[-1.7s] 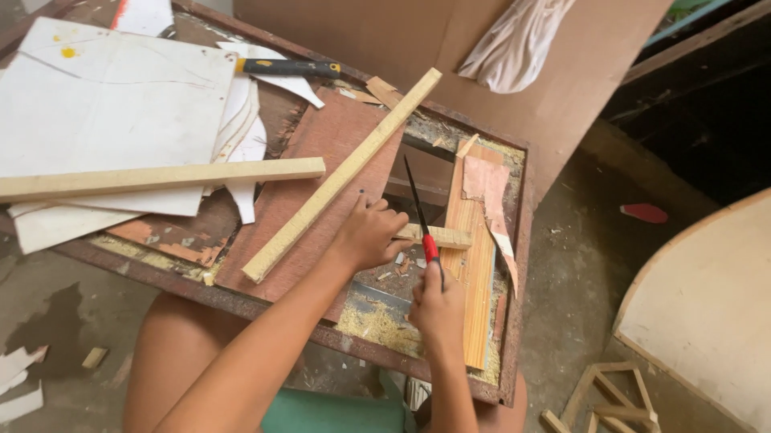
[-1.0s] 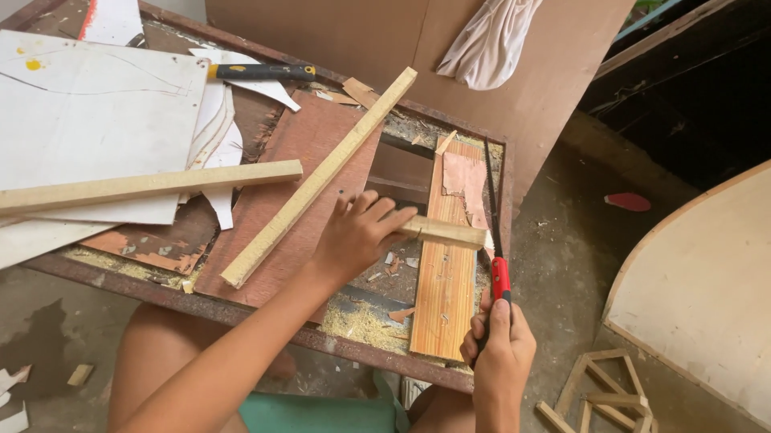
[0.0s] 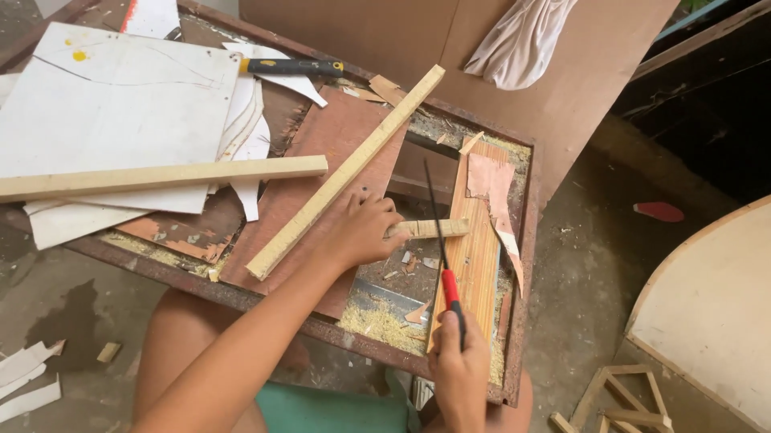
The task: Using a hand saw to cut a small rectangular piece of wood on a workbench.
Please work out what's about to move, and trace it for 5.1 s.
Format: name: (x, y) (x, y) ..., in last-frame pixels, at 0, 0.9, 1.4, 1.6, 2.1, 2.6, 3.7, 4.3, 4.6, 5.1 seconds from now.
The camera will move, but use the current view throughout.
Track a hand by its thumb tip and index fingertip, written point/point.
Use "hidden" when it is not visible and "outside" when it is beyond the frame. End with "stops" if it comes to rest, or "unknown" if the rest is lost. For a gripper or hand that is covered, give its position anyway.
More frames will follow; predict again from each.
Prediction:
hand saw with red and black handle: (447, 271) (441, 271) (428, 277) (429, 277) (421, 265) (423, 315) (433, 334) (430, 311) (424, 259) (423, 255)
left hand: (408, 235)/(399, 231) (412, 233)/(406, 216) (413, 230)/(403, 215) (415, 232)/(404, 214) (415, 231)/(404, 218) (417, 231)/(404, 216) (416, 226)/(395, 216) stops
right hand: (443, 317)/(431, 322) (440, 315)/(425, 328) (429, 323)/(419, 335) (429, 321)/(423, 322) (420, 302)/(410, 322) (423, 367)/(414, 379) (435, 387)/(424, 408) (429, 358)/(420, 376) (425, 293)/(416, 315) (421, 289)/(410, 308)

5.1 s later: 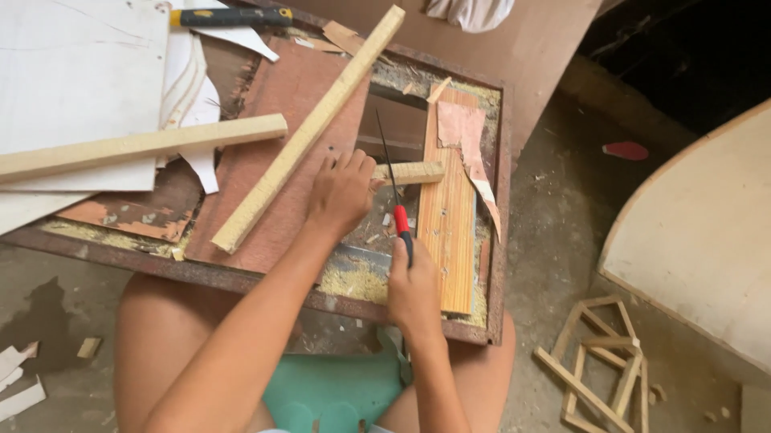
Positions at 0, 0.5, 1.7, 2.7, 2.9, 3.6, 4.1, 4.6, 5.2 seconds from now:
hand saw with red and black handle: (399, 207) (401, 220) (412, 236) (425, 299) (404, 244) (398, 203) (413, 221) (410, 243) (401, 219)
right hand: (399, 241)/(390, 262) (408, 255)/(393, 273) (412, 278)/(406, 296) (433, 351)/(419, 367) (406, 283)/(400, 308) (400, 236)/(388, 257) (413, 266)/(404, 282) (412, 287)/(405, 304) (402, 253)/(398, 280)

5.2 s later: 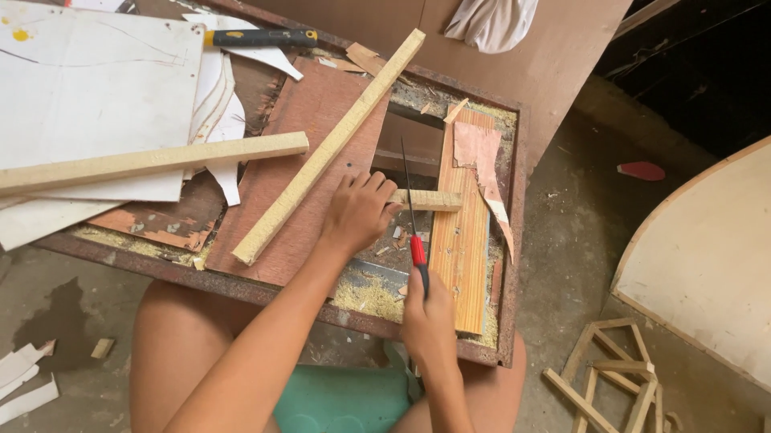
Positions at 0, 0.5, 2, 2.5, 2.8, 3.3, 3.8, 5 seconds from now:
hand saw with red and black handle: (414, 237) (424, 282) (419, 213) (418, 212) (423, 224) (419, 234) (422, 245) (422, 285)
right hand: (414, 271)/(410, 298) (420, 330)/(410, 350) (429, 239)/(417, 254) (410, 251)/(402, 262) (421, 263)/(412, 282) (423, 273)/(411, 290) (424, 286)/(415, 303) (425, 334)/(419, 355)

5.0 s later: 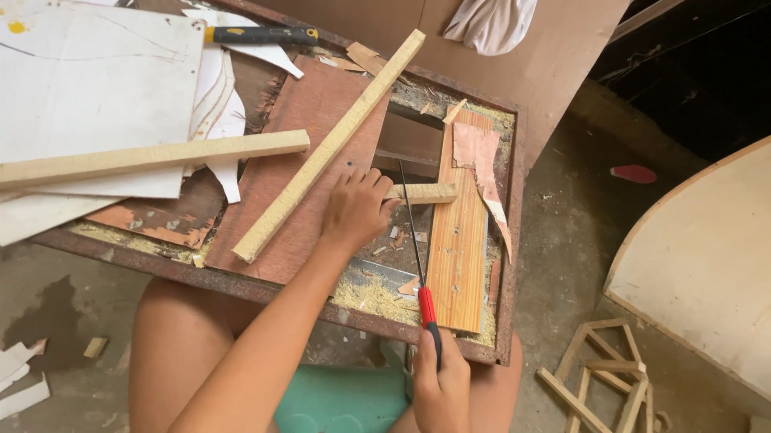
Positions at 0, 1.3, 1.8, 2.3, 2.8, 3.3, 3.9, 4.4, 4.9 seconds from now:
hand saw with red and black handle: (423, 287) (424, 288) (425, 298) (416, 257) (410, 228) (412, 233) (412, 225) (415, 232) (408, 210)
right hand: (426, 336)/(420, 357) (426, 335)/(419, 358) (430, 346)/(419, 362) (417, 297)/(411, 325) (412, 262)/(404, 290) (411, 266)/(403, 290) (415, 256)/(401, 281) (416, 266)/(408, 291) (408, 237)/(400, 261)

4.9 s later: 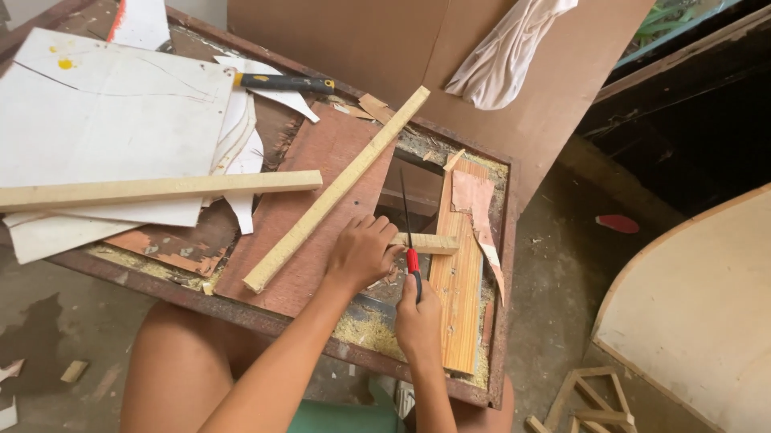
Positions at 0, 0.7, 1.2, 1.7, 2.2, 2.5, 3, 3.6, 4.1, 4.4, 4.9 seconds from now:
hand saw with red and black handle: (411, 251) (414, 258) (424, 279) (421, 300) (416, 301) (422, 328) (421, 322) (424, 328) (424, 316) (409, 252) (409, 248)
left hand: (407, 246)/(391, 241) (407, 250)/(396, 241) (401, 245)/(394, 233) (402, 243)/(397, 226) (403, 242)/(391, 229) stops
right hand: (410, 277)/(401, 299) (411, 291)/(397, 313) (424, 319)/(412, 342) (423, 340)/(412, 350) (417, 341)/(423, 300) (422, 371)/(429, 331) (425, 369)/(430, 330) (428, 372)/(433, 338) (428, 359)/(430, 321) (409, 283)/(412, 253) (406, 279)/(411, 251)

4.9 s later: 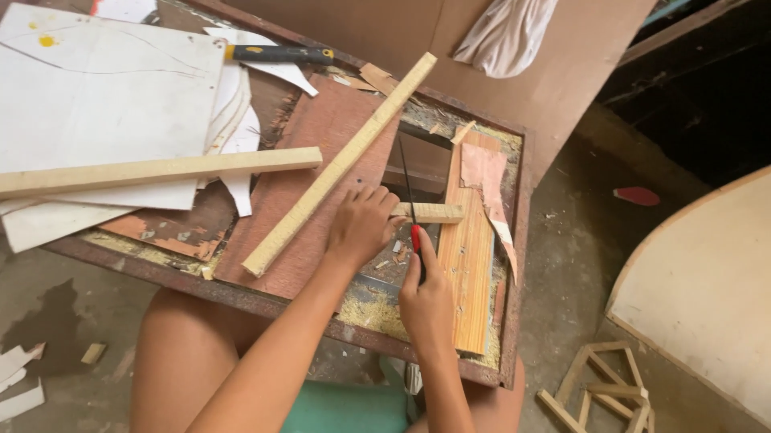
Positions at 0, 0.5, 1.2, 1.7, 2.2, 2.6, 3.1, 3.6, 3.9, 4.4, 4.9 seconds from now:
hand saw with red and black handle: (414, 226) (434, 300) (424, 277) (432, 297) (432, 301) (422, 240) (418, 226) (420, 232) (417, 216) (490, 257) (519, 280)
short rectangular wood piece: (413, 212) (415, 210) (417, 216) (419, 214) (416, 212) (417, 211) (415, 212) (419, 218) (418, 217) (420, 230) (430, 251)
left hand: (407, 221)/(395, 208) (409, 219)/(396, 205) (411, 222)/(400, 212) (410, 220)/(400, 208) (411, 220)/(399, 207) (411, 219)/(397, 207) (408, 220)/(398, 208) (400, 223)/(398, 214) (410, 228)/(397, 214) (401, 237)/(406, 223) (415, 271)/(408, 241)
right hand: (412, 259)/(417, 230) (438, 346)/(443, 310) (423, 320)/(428, 278) (433, 343)/(440, 303) (435, 348)/(443, 310) (424, 277)/(428, 242) (419, 257)/(421, 227) (420, 269)/(425, 235) (406, 244)/(417, 214) (488, 306)/(499, 266) (518, 336)/(534, 296)

